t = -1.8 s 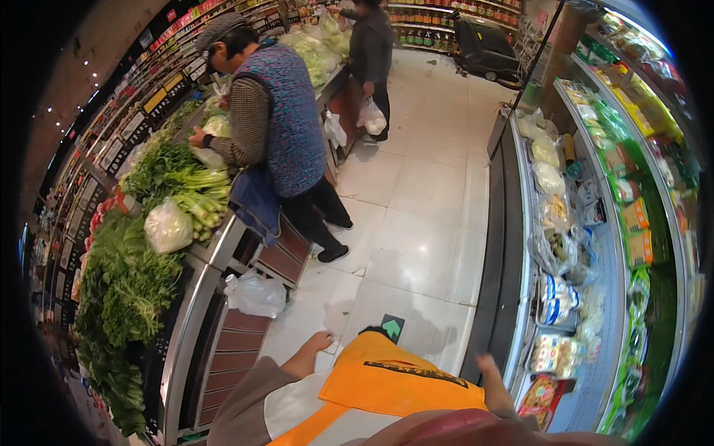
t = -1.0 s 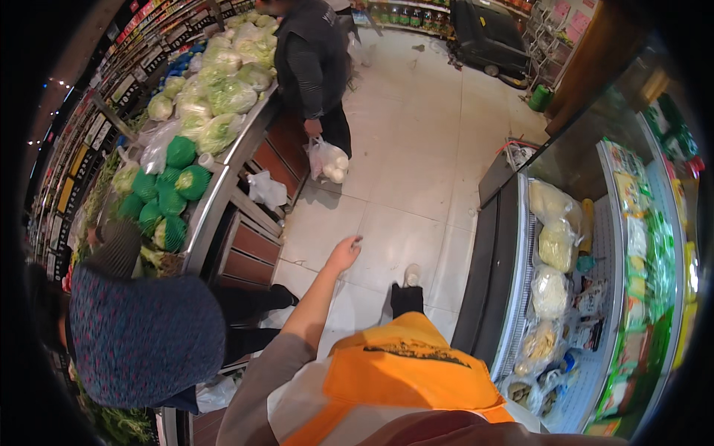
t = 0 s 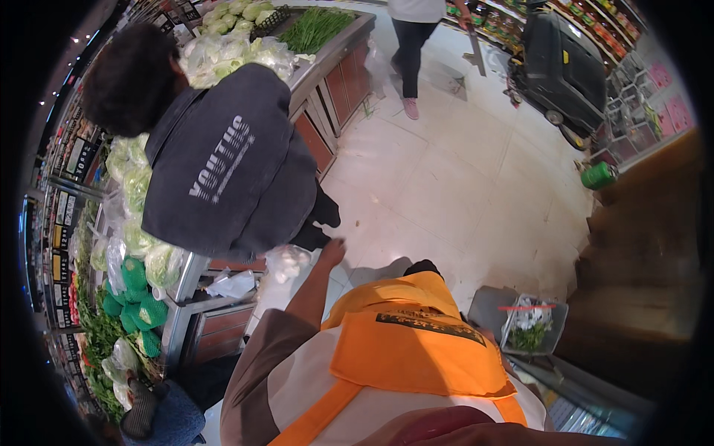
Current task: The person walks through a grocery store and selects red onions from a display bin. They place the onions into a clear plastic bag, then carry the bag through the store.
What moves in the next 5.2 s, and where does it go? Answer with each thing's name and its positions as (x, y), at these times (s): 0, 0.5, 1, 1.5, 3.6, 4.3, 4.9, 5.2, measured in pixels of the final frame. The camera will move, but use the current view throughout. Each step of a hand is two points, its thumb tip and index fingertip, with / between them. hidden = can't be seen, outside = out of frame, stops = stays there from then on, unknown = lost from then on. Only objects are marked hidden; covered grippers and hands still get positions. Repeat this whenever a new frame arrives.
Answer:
pale cabbage leaf scrap: hidden (305, 62) (305, 62) (305, 62) (536, 291) hidden hidden hidden
left hand: (344, 245)/(342, 242) (370, 218)/(365, 216) (359, 243)/(361, 247) (355, 161)/(349, 163) (535, 286)/(525, 282) (473, 304)/(474, 297) outside outside
right hand: (468, 327)/(467, 323) (489, 216)/(488, 212) (444, 128)/(444, 132) (372, 82)/(367, 81) (410, 270)/(407, 275) (306, 393)/(308, 390) (296, 358)/(299, 354) (274, 416)/(273, 413)

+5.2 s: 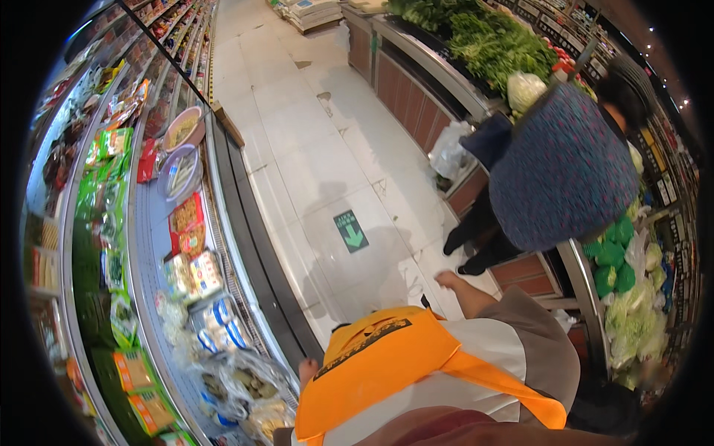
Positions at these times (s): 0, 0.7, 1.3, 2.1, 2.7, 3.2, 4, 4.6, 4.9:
left hand: (311, 349)/(311, 354) (233, 173)/(234, 176) (250, 138)/(250, 143) (269, 34)/(270, 35) (276, 41)/(275, 44) outside outside outside outside
right hand: (431, 280)/(434, 280) (398, 213)/(402, 216) (322, 66)/(324, 69) (342, 65)/(346, 68) (329, 14)/(332, 17) (362, 22)/(358, 25) outside outside outside

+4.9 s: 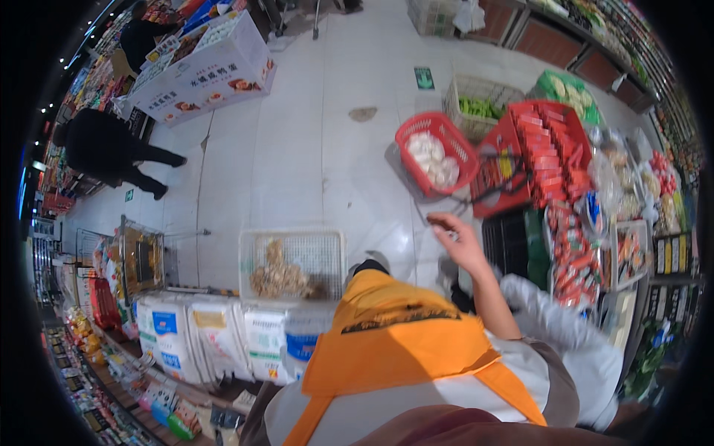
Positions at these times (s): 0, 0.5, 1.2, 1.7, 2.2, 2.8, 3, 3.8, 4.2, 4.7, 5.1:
left hand: (316, 322)/(317, 324) (297, 209)/(296, 213) (318, 104)/(316, 109) (327, 40)/(325, 44) outside outside outside outside outside outside outside
right hand: (431, 232)/(429, 217) (464, 161)/(460, 164) (441, 60)/(439, 64) (426, 30)/(429, 33) (451, 33)/(452, 36) outside outside outside outside outside outside

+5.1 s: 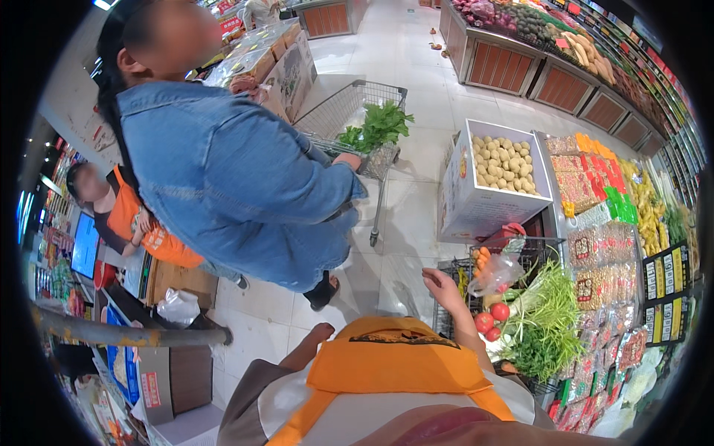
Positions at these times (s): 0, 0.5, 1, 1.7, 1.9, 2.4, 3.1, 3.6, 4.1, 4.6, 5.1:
left hand: (336, 332)/(334, 332) (343, 269)/(343, 271) (332, 244)/(333, 247) (332, 136)/(334, 138) (337, 134)/(338, 137) (326, 132)/(326, 138) (369, 46)/(369, 48) (365, 54)/(364, 57) (416, 16)/(416, 17) (455, 10)/(457, 10) (478, 22)/(482, 24)
right hand: (424, 281)/(423, 272) (423, 227)/(423, 222) (413, 162)/(410, 160) (407, 103)/(408, 103) (406, 86)/(407, 87) (384, 49)/(384, 51) (427, 32)/(429, 35) (433, 15)/(434, 16) (456, 18)/(459, 20) (462, 11)/(465, 12) (467, 11)/(470, 14)

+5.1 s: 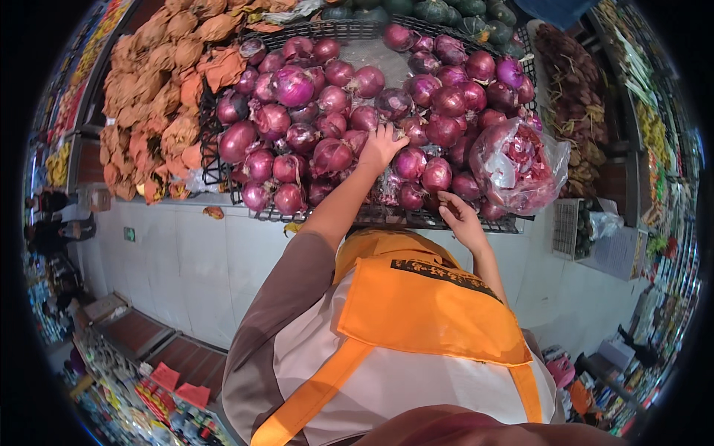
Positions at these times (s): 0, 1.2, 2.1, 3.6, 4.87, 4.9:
red onion: (366, 81) (379, 52) (393, 65) stops
red onion: (393, 104) (393, 104) (371, 104) (408, 74) hidden hidden
red onion: hidden hidden (358, 87) (365, 54) (378, 58) (379, 60)
left hand: (389, 148)/(404, 137) (387, 72)/(374, 50) (383, 122)/(370, 97) (379, 63)/(366, 54) (393, 59)/(376, 49) (389, 63)/(371, 53)
right hand: (438, 209)/(436, 193) (387, 121)/(380, 94) (462, 119)/(485, 97) (450, 82)/(465, 61) (423, 63)/(431, 39) (419, 63)/(426, 40)

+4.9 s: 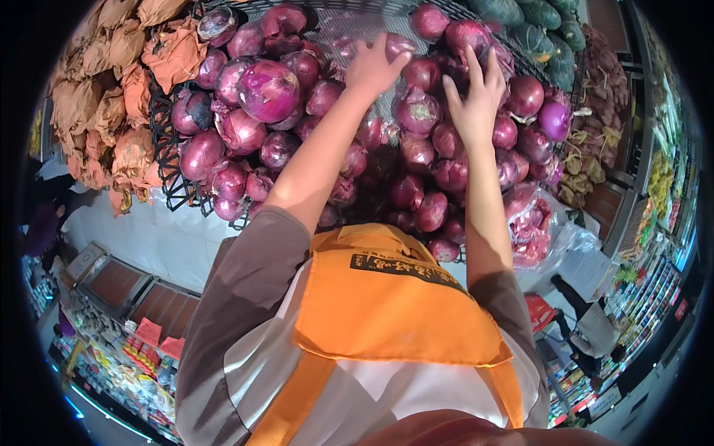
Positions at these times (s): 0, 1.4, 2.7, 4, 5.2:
large red onion: (370, 132) hidden (369, 152) (546, 284) (549, 279)
left hand: (411, 55)/(389, 32) (417, 51)/(402, 24) (376, 149)/(361, 120) (528, 203)/(529, 194) (521, 220)/(524, 213)
right hand: (452, 77)/(473, 50) (561, 262)/(581, 268) (425, 158)/(425, 151) (520, 255)/(538, 236) (551, 269)/(543, 239)

